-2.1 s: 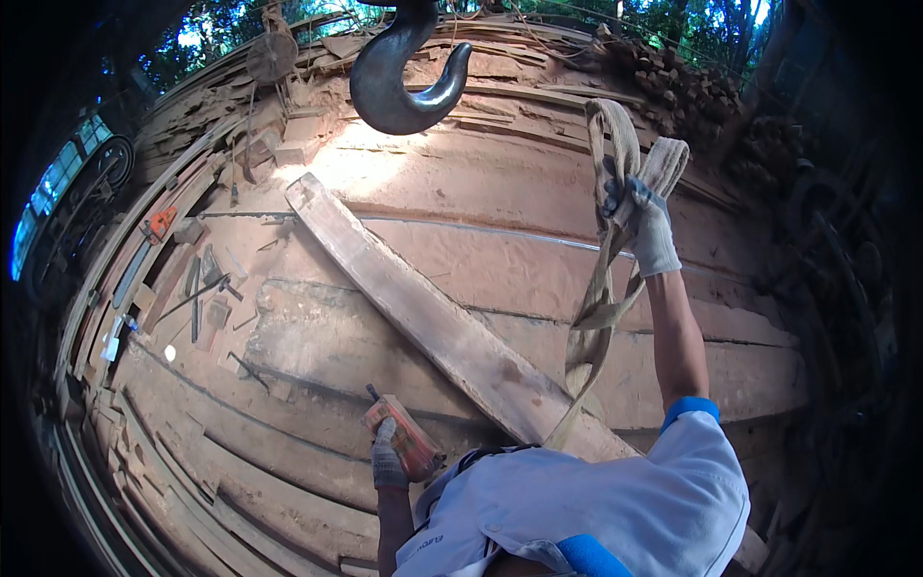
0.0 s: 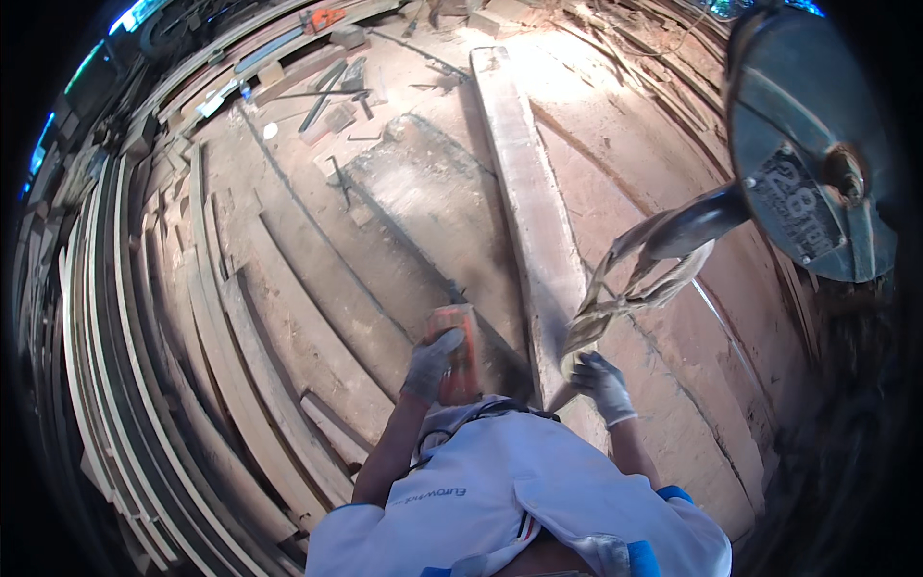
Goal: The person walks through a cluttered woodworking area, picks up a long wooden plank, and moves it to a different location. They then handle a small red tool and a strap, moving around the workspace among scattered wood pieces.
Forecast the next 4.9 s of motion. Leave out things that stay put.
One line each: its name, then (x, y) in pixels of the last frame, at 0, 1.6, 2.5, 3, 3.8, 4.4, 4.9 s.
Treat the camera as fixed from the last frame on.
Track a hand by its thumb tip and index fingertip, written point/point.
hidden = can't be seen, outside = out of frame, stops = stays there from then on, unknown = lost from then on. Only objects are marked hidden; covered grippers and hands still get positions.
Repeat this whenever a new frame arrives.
long wooden plank: (548, 252) (548, 252) (548, 252) (548, 252) (548, 252) (548, 252) (498, 66)
red hoist remote control in plastic wrap: (454, 353) (351, 169) (298, 104) (320, 74) (328, 64) (389, 42) (359, 38)
beige lifting strap: (620, 288) hidden (598, 301) stops
left hand: (456, 335)/(460, 329) (288, 313)/(292, 320) (220, 180)/(220, 191) (246, 123)/(244, 130) (337, 43)/(342, 43) (433, 23)/(448, 20) (461, 53)/(481, 56)
right hand: (591, 360)/(582, 357) (359, 150)/(352, 149) (313, 93)/(311, 96) (335, 67)/(337, 69) (337, 63)/(340, 64) (394, 43)/(399, 45) (348, 35)/(354, 41)

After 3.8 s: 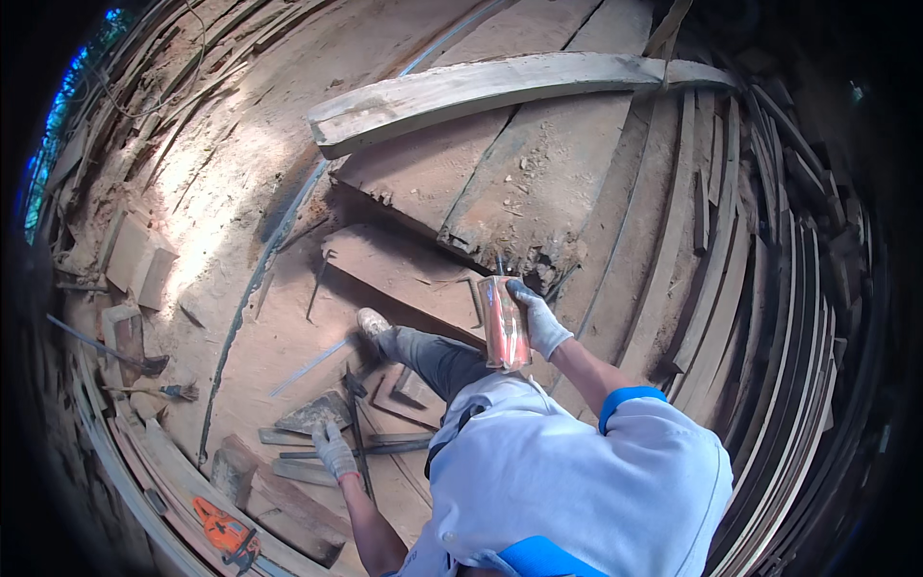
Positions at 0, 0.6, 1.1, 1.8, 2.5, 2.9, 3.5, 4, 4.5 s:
long wooden plank: (531, 78) (531, 78) (491, 88) (494, 101) (482, 115) (476, 115) (461, 120) (438, 127) (419, 132)
red hoist remote control in plastic wrap: (503, 322) (401, 220) (396, 300) (300, 322) (313, 318) (328, 307) (310, 249) (281, 231) (274, 220)
left hand: (330, 426)/(321, 421) (276, 204)/(263, 185) (336, 159)/(343, 129) (351, 148)/(356, 123) (351, 158)/(356, 135) (336, 165)/(342, 142) (300, 182)/(307, 158) (266, 203)/(272, 179) (250, 204)/(251, 189)
right hand: (513, 287)/(502, 287) (426, 193)/(418, 191) (418, 311)/(421, 297) (315, 330)/(326, 322) (335, 319)/(344, 317) (354, 301)/(361, 300) (330, 230)/(343, 234) (298, 213)/(309, 215) (289, 198)/(303, 201)

